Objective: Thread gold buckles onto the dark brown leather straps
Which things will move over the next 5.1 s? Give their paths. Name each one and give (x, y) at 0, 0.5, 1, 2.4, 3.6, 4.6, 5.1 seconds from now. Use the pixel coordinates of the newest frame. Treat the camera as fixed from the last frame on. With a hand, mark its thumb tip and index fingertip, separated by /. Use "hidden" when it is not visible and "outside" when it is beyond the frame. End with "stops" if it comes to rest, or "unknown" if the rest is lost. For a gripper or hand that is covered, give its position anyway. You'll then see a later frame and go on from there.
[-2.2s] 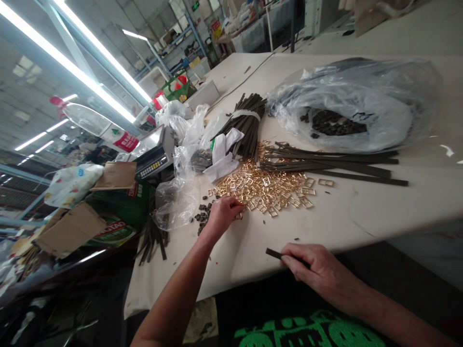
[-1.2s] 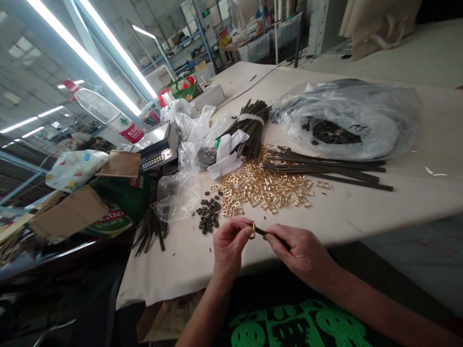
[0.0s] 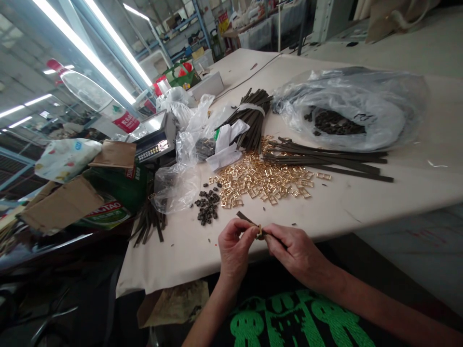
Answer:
dark brown leather strap: (269, 235) (266, 236) (268, 232) (250, 201) (241, 204) (238, 203) (237, 202)
gold buckle: (260, 232) (258, 235) (259, 230) (244, 233) (250, 229) (248, 231) (245, 226)
left hand: (257, 228)/(251, 231) (257, 228)/(248, 231) (250, 232)/(256, 229) (240, 233)/(245, 239) (253, 232)/(255, 235) (250, 231)/(251, 233) (250, 232)/(251, 232)
right hand: (265, 235)/(265, 248) (261, 235)/(265, 249) (262, 231)/(276, 246) (243, 217)/(250, 224) (247, 231)/(252, 241) (244, 233)/(254, 237) (242, 236)/(241, 233)

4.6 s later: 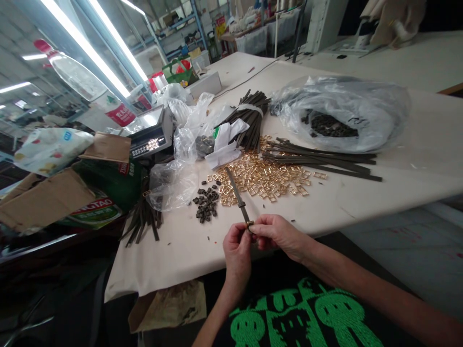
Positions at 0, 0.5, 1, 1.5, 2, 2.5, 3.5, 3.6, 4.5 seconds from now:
small dark leather keeper loop: hidden hidden hidden hidden (212, 214) (217, 213) (238, 222) (239, 223) (242, 217)
left hand: (252, 227)/(252, 229) (252, 227)/(252, 228) (251, 224)/(253, 227) (253, 228)/(257, 227) (215, 216)/(212, 212) (219, 215)/(217, 211) (238, 221)/(235, 219) (239, 223)/(238, 221) (242, 223)/(246, 219)
right hand: (247, 229)/(256, 232) (245, 231)/(243, 228) (243, 224)/(241, 229) (247, 221)/(244, 224) (250, 225)/(249, 230) (248, 224)/(249, 232) (248, 228)/(246, 235) (249, 228)/(248, 237) (247, 224)/(239, 229)

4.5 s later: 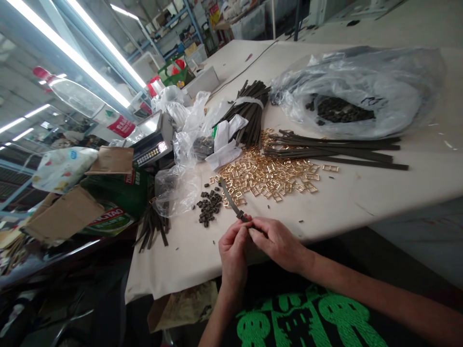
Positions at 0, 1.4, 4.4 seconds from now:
dark brown leather strap: (233, 204) (219, 218) hidden
gold buckle: (249, 226) (268, 239) hidden
small dark leather keeper loop: (245, 221) (247, 231) hidden
left hand: (244, 228)/(249, 223) (235, 226)/(239, 227) unknown
right hand: (249, 229)/(242, 234) (256, 234)/(264, 245) (306, 150)/(299, 150)

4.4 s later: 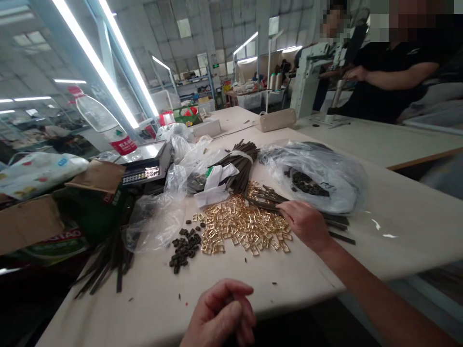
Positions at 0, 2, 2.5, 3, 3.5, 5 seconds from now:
dark brown leather strap: (286, 211) (265, 291) (259, 293) (256, 288) (252, 286) (246, 296)
small dark leather keeper loop: hidden hidden hidden (197, 241) (193, 245) (238, 296)
right hand: (283, 210)/(277, 209) (260, 292)/(259, 290) (251, 289)/(254, 299) (246, 284)/(249, 295) (242, 283)/(245, 292) (236, 298)/(240, 307)

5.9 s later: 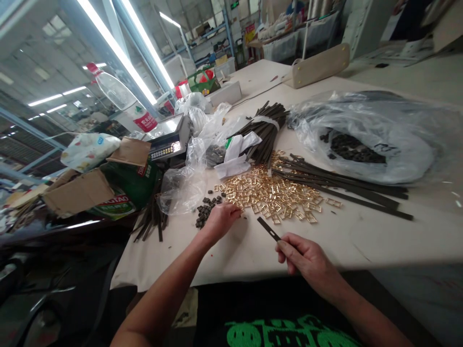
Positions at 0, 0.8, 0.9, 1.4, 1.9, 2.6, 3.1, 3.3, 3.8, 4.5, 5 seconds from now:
dark brown leather strap: (284, 245) (277, 250) (274, 250) (266, 254) (266, 255) (268, 256) (266, 271) (269, 267) (264, 265) (265, 264) (265, 270)
gold buckle: (242, 214) (244, 243) (245, 247) (251, 252) (252, 257) (234, 247) (232, 245) (231, 247) (237, 246) (255, 256) (255, 267)
left hand: (243, 213)/(242, 218) (243, 240)/(247, 239) (244, 243)/(247, 242) (254, 262)/(249, 246) (254, 262)/(252, 248) (231, 244)/(232, 246) (227, 243)/(228, 244) (227, 242)/(227, 242) (235, 242)/(234, 237) (252, 255)/(252, 260) (252, 260)/(249, 266)
right hand: (277, 241)/(278, 255) (268, 246)/(266, 252) (263, 246)/(263, 254) (252, 245)/(260, 259) (252, 249)/(257, 260) (257, 249)/(254, 259) (257, 268)/(261, 284) (259, 262)/(261, 273) (262, 262)/(262, 267) (261, 262)/(263, 273) (255, 271)/(256, 286)

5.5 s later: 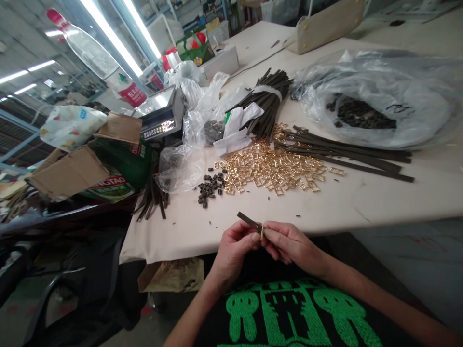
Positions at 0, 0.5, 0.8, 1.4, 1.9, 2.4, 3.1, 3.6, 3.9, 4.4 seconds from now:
dark brown leather strap: (269, 234) (269, 242) (268, 243) (265, 241) (264, 240) (263, 238) (265, 245) (268, 256) (269, 209) (242, 201)
gold buckle: (262, 232) (264, 237) (261, 241) (256, 238) (257, 237) (256, 236) (259, 246) (257, 266) (252, 236) (246, 224)
left hand: (261, 234)/(260, 228) (267, 246)/(260, 240) (260, 239)/(258, 236) (252, 230)/(251, 236) (253, 232)/(254, 241) (253, 233)/(252, 233) (255, 243)/(261, 238) (252, 261)/(250, 255) (252, 239)/(251, 239) (247, 231)/(246, 232)
right hand: (262, 231)/(263, 247) (260, 236)/(263, 249) (258, 237)/(260, 253) (261, 242)/(263, 257) (258, 237)/(267, 252) (258, 237)/(271, 252) (258, 243)/(268, 260) (268, 251)/(289, 265) (255, 219)/(269, 227) (255, 215)/(247, 217)

